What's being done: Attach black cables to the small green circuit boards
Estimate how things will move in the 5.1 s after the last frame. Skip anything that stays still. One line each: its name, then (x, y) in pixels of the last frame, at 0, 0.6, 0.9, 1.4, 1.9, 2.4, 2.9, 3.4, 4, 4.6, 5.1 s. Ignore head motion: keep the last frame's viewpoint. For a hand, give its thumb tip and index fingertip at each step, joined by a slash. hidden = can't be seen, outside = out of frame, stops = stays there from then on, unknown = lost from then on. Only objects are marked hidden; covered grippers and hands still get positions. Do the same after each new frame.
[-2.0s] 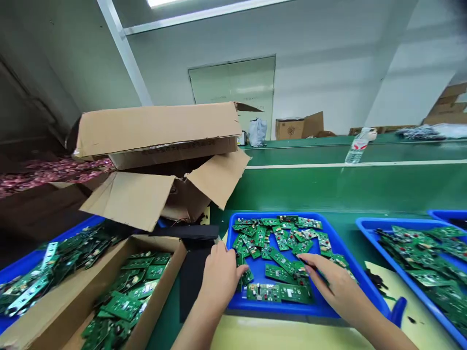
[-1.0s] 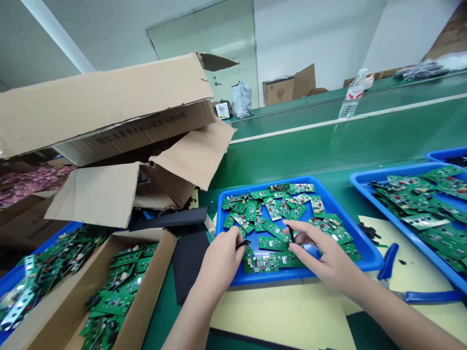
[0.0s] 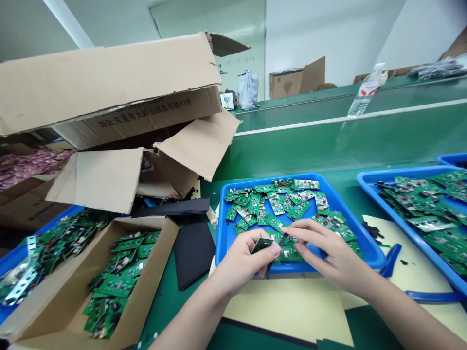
small green circuit board: (261, 249) (259, 246) (259, 245) (264, 251) (268, 254) (271, 262) (276, 269) (276, 268) (276, 268) (276, 267) (282, 267)
short black strip: (279, 244) (277, 241) (275, 240) (281, 249) (286, 246) (304, 237) (292, 258) (291, 257) (289, 253) (287, 248) (292, 240)
left hand: (284, 247)/(272, 256) (283, 243)/(270, 254) (280, 240)/(267, 251) (285, 247)/(273, 256) (290, 244)/(285, 262) (282, 243)/(291, 236) (289, 258)/(292, 267) (290, 257)/(293, 264) (288, 255)/(291, 268) (287, 245)/(288, 273) (296, 254)/(294, 286)
right hand: (299, 244)/(281, 234) (304, 239)/(281, 225) (300, 240)/(279, 221) (302, 233)/(293, 212) (293, 249)/(291, 251) (309, 232)/(307, 238) (294, 258)/(297, 267) (293, 257)/(297, 268) (293, 256)/(296, 267) (297, 252)/(296, 258) (306, 244)/(297, 238)

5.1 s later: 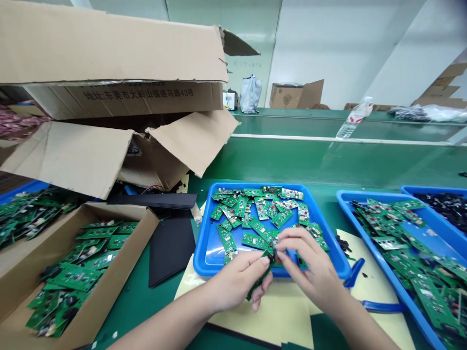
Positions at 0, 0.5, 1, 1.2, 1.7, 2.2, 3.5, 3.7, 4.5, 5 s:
small green circuit board: (260, 271) (260, 261) (268, 262) (270, 262) (270, 259) (263, 252) (271, 272) (272, 271) (271, 256) (271, 270)
short black strip: (274, 246) (274, 242) (278, 248) (279, 247) (284, 251) (279, 272) (280, 269) (280, 270) (283, 281) (284, 289)
left hand: (276, 259)/(269, 291) (270, 253)/(268, 277) (272, 261)/(270, 286) (273, 262)/(276, 290) (274, 266)/(283, 256) (264, 260)/(269, 244) (279, 285)/(279, 265) (280, 284)/(278, 263) (262, 255)/(268, 248) (277, 286)/(275, 264)
right hand: (286, 251)/(278, 245) (290, 247)/(290, 257) (280, 253)/(282, 263) (282, 254)/(283, 264) (282, 265)/(277, 266) (278, 268)/(281, 279) (286, 265)/(282, 270) (284, 267)/(284, 273) (281, 276)/(283, 285) (274, 278)/(281, 286)

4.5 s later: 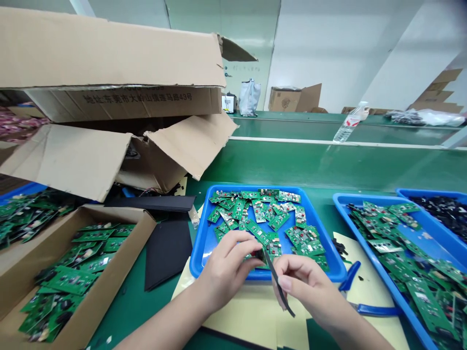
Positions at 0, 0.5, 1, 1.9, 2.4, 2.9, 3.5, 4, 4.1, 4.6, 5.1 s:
small green circuit board: (266, 260) (267, 273) (267, 278) (265, 289) (263, 279) (262, 265) (261, 269) (262, 270) (262, 268) (265, 270) (269, 282)
short black strip: (278, 285) (279, 293) (277, 275) (280, 258) (273, 259) (271, 267) (266, 264) (266, 262) (266, 262) (271, 259) (281, 260)
left hand: (258, 259)/(264, 251) (272, 290)/(270, 267) (272, 293)/(277, 271) (264, 268)/(275, 251) (267, 263)/(269, 249) (268, 263)/(264, 247) (265, 263)/(262, 242) (267, 270)/(265, 245) (268, 270)/(265, 239) (269, 276)/(266, 243) (273, 291)/(274, 252)
right hand: (276, 279)/(278, 289) (270, 282)/(276, 290) (282, 270)/(279, 276) (283, 263)/(276, 247) (283, 269)/(278, 274) (282, 282)/(279, 285) (270, 273)/(273, 285) (267, 265)/(271, 276) (267, 262)/(270, 272) (274, 255)/(269, 260) (289, 259)/(281, 257)

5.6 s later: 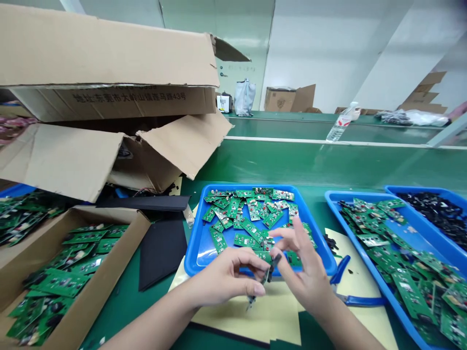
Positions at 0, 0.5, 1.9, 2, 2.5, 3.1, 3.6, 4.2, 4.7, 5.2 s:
small green circuit board: (259, 284) (259, 266) (260, 263) (260, 263) (257, 267) (258, 267) (261, 274) (259, 276) (251, 276) (249, 267)
short black strip: (274, 262) (276, 258) (267, 272) (267, 272) (265, 277) (263, 257) (263, 262) (260, 260) hidden hidden
left hand: (270, 297)/(271, 275) (265, 281)/(270, 256) (264, 272)/(265, 250) (264, 272)/(265, 249) (264, 280)/(267, 256) (257, 262)/(261, 236) (265, 271)/(267, 246) (256, 264)/(271, 256) (247, 258)/(262, 252) (246, 250)/(251, 246)
right hand: (284, 254)/(287, 225) (276, 261)/(273, 265) (268, 270)/(270, 279) (266, 269)/(270, 278) (263, 271)/(268, 279) (267, 264)/(266, 258) (265, 265)/(266, 273) (263, 264)/(265, 273) (275, 247)/(276, 255) (313, 222)/(306, 225)

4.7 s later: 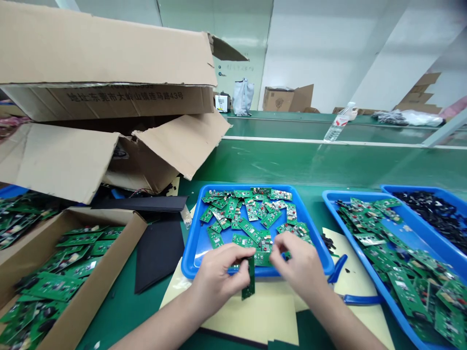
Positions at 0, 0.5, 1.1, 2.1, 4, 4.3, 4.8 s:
small green circuit board: (248, 277) (245, 268) (243, 273) (238, 266) hidden hidden hidden
long black strip: hidden hidden hidden hidden (205, 340) (187, 341) (185, 345)
yellow backing sheet: (241, 315) (241, 315) (241, 315) (241, 315) (237, 318) (243, 324) (241, 324)
left hand: (243, 259)/(259, 253) (243, 251)/(248, 248) (242, 252)/(247, 251) (237, 246)/(243, 242) (183, 322)/(178, 305) (188, 331)/(180, 309) (192, 325)/(185, 311)
right hand: (272, 248)/(273, 256) (310, 222)/(303, 225) (319, 234)/(325, 244) (332, 236)/(337, 247) unknown

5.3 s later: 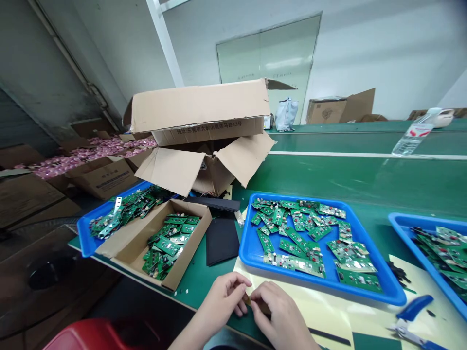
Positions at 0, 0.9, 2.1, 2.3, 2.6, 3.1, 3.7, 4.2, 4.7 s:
long black strip: (257, 305) hidden hidden (393, 304) (363, 255) (365, 193) (351, 178) (316, 189) (332, 185)
yellow backing sheet: (296, 303) (290, 297) (296, 296) (303, 297) (303, 297) hidden hidden hidden hidden
left hand: (252, 286)/(251, 288) (233, 280)/(234, 281) (292, 307)/(282, 280) (285, 274)/(288, 273) (293, 228)/(290, 224) (290, 226)/(286, 220) (300, 178)/(300, 181) (310, 178)/(315, 171) (310, 181)/(327, 177)

